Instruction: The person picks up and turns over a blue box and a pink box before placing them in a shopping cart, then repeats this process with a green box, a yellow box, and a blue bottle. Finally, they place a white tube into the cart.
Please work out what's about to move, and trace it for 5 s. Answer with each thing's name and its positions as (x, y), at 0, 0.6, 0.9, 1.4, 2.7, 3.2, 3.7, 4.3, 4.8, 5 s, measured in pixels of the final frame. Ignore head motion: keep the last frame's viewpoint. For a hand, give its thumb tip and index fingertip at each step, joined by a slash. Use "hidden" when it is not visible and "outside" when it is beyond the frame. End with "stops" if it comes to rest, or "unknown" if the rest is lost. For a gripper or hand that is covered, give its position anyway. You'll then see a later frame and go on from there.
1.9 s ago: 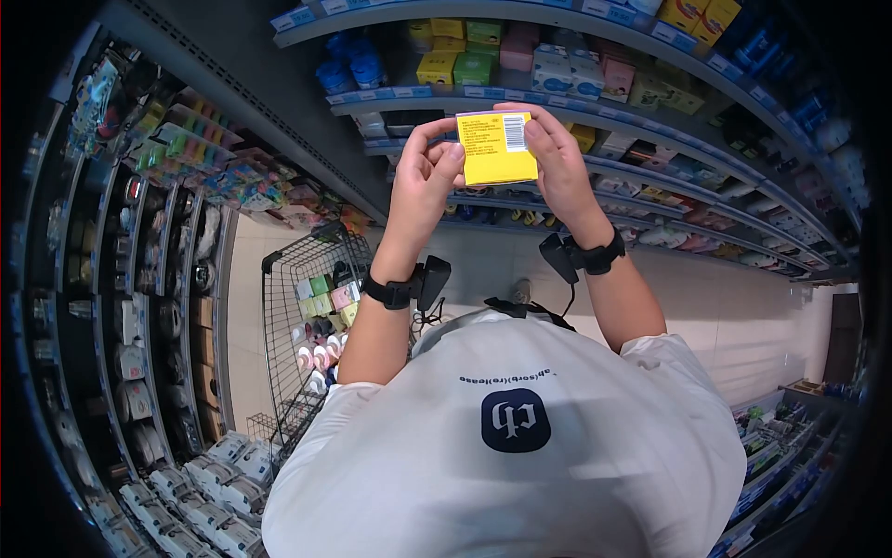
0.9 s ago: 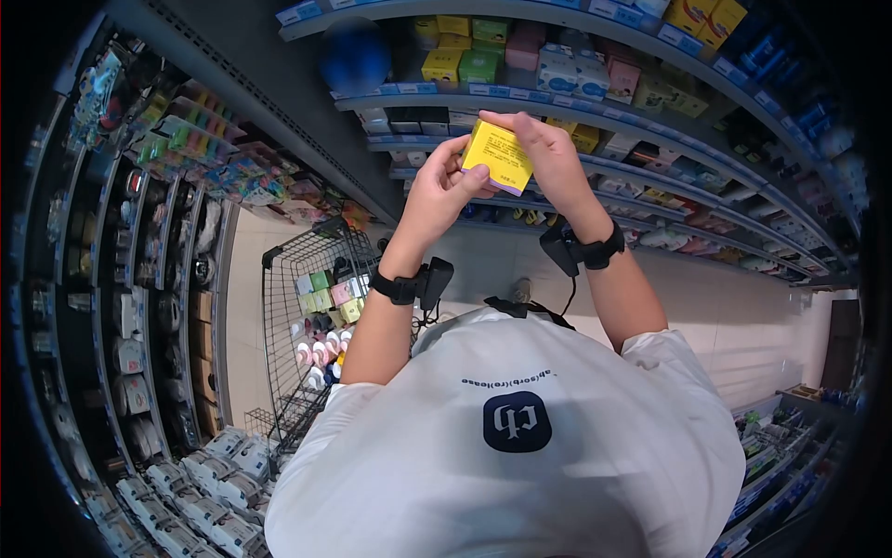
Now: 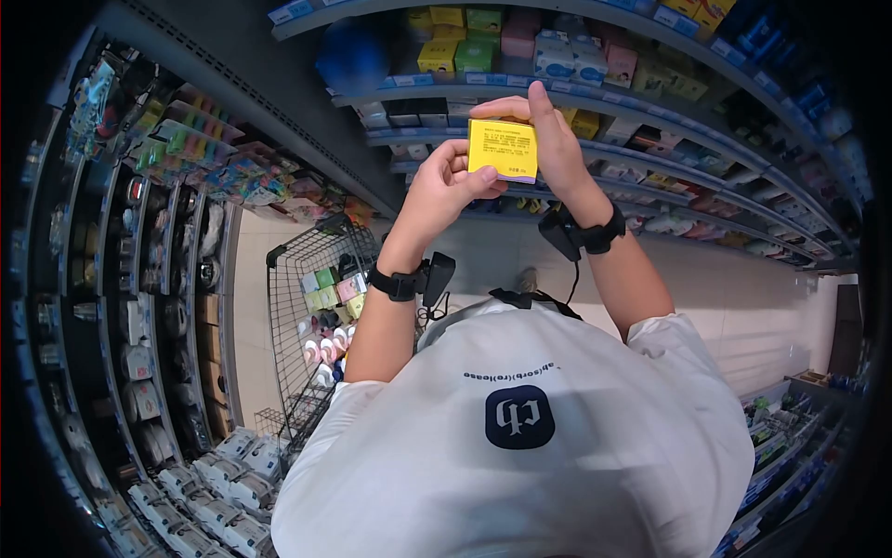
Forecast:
yellow box: (502, 151) (447, 133) (416, 182) (320, 304) (343, 271) stops
left hand: (495, 167)/(487, 148) (430, 150)/(405, 123) (401, 196)/(371, 176) (317, 310)/(305, 307) (348, 274)/(349, 272) (329, 294)/(333, 291) (352, 319)/(355, 316) (381, 222)/(386, 221) (403, 164)/(407, 164) (393, 146)/(398, 144)
right hand: (543, 85)/(477, 113) (460, 145)/(461, 112) (429, 166)/(419, 153) (316, 302)/(313, 285) (343, 268)/(341, 263) (326, 267)/(331, 261) (367, 269)/(368, 267) (498, 177)/(496, 174) (489, 132)/(486, 127) (475, 123)/(471, 117)

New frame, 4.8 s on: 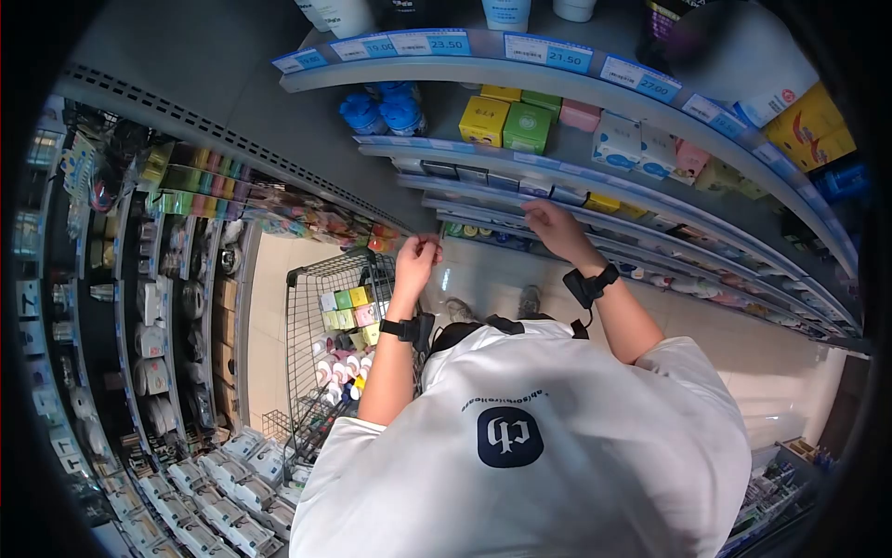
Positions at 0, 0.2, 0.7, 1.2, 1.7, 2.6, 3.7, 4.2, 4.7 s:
blue bottle with flower-shaped lid: (403, 114) (403, 114) (403, 114) (403, 114) (400, 111) (391, 156) (331, 156) (331, 175) (341, 178)
left hand: (431, 241)/(435, 238) (422, 223)/(428, 219) (420, 200)/(427, 197) (396, 176)/(397, 167) (401, 132)/(388, 118) (364, 185)/(353, 143) (268, 198)/(328, 149) (278, 205)/(316, 167) (284, 204)/(331, 178)
right hand: (529, 220)/(526, 211) (514, 216)/(512, 204) (518, 196)/(516, 184) (468, 170)/(468, 154) (400, 133)/(406, 97) (400, 162)/(403, 137) (332, 183)/(335, 116) (319, 215)/(329, 132) (327, 206)/(343, 132)

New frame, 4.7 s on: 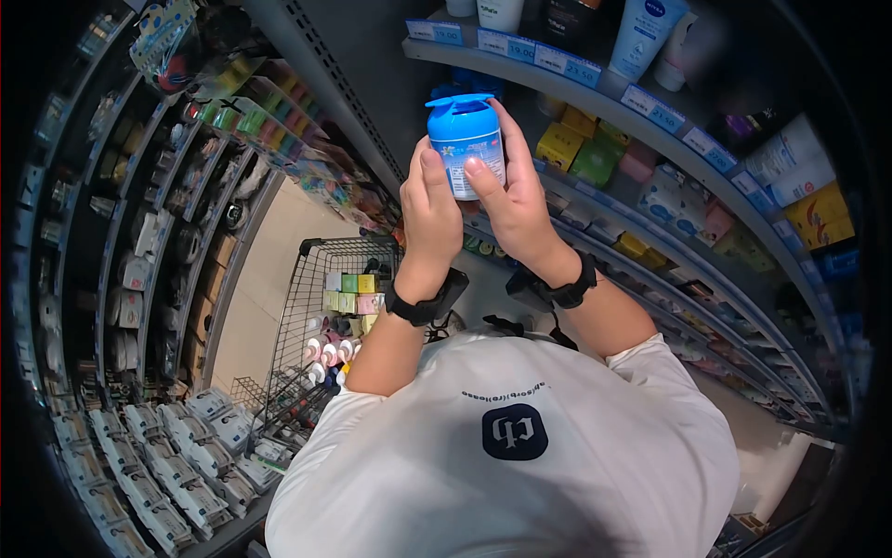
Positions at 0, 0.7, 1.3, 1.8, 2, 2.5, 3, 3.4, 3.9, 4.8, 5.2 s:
blue bottle with flower-shaped lid: (467, 146) (462, 142) (471, 143) (466, 162) (444, 185) (423, 260) (396, 281) (398, 273) (415, 276) (403, 259) (403, 259)
wire shopping cart: (323, 342) (323, 342) (323, 342) (323, 342) (323, 342) (323, 342) (323, 342) (323, 342) (323, 342) (323, 342) (332, 421)
left hand: (425, 145)/(457, 144) (444, 145)/(451, 128) (448, 149)/(458, 139) (444, 170)/(447, 138) (477, 195)/(439, 163) (409, 303)/(371, 272) (373, 311)/(351, 299) (375, 293)/(377, 289) (358, 303)/(365, 299) (354, 506)/(345, 514) (386, 490)/(369, 493)
right hand: (477, 162)/(489, 107) (467, 173)/(491, 101) (477, 171)/(495, 117) (494, 204)/(499, 146) (467, 226)/(486, 165) (401, 313)/(369, 265) (355, 315)/(335, 295) (368, 290)/(352, 278) (383, 293)/(373, 278) (372, 347)/(358, 335) (365, 468)/(344, 462)

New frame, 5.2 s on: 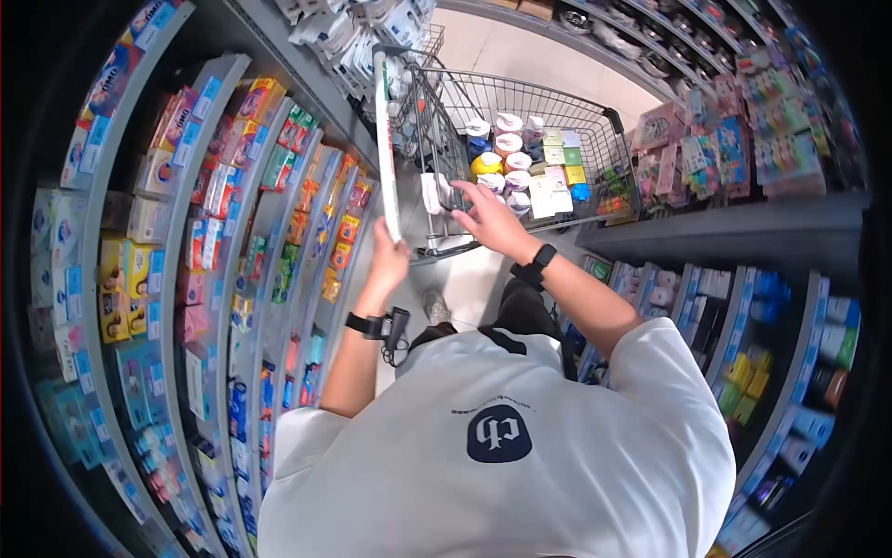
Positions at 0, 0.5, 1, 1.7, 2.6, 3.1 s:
wire shopping cart: (499, 165) (509, 180) (509, 203) (502, 254) (497, 313) (502, 301)
pale pink cloth: (436, 193) (459, 221) (460, 264) (500, 377) (508, 417) (516, 422)
left hand: (398, 239)/(384, 216) (447, 288)/(431, 266) (361, 213)/(338, 191) (370, 245)/(366, 228) (355, 286)/(351, 284) (373, 299)/(376, 276)
right hand: (457, 216)/(457, 186) (466, 249)/(473, 238) (468, 297)/(471, 288) (507, 426)/(515, 425) (486, 463)/(498, 460) (499, 462)/(509, 458)

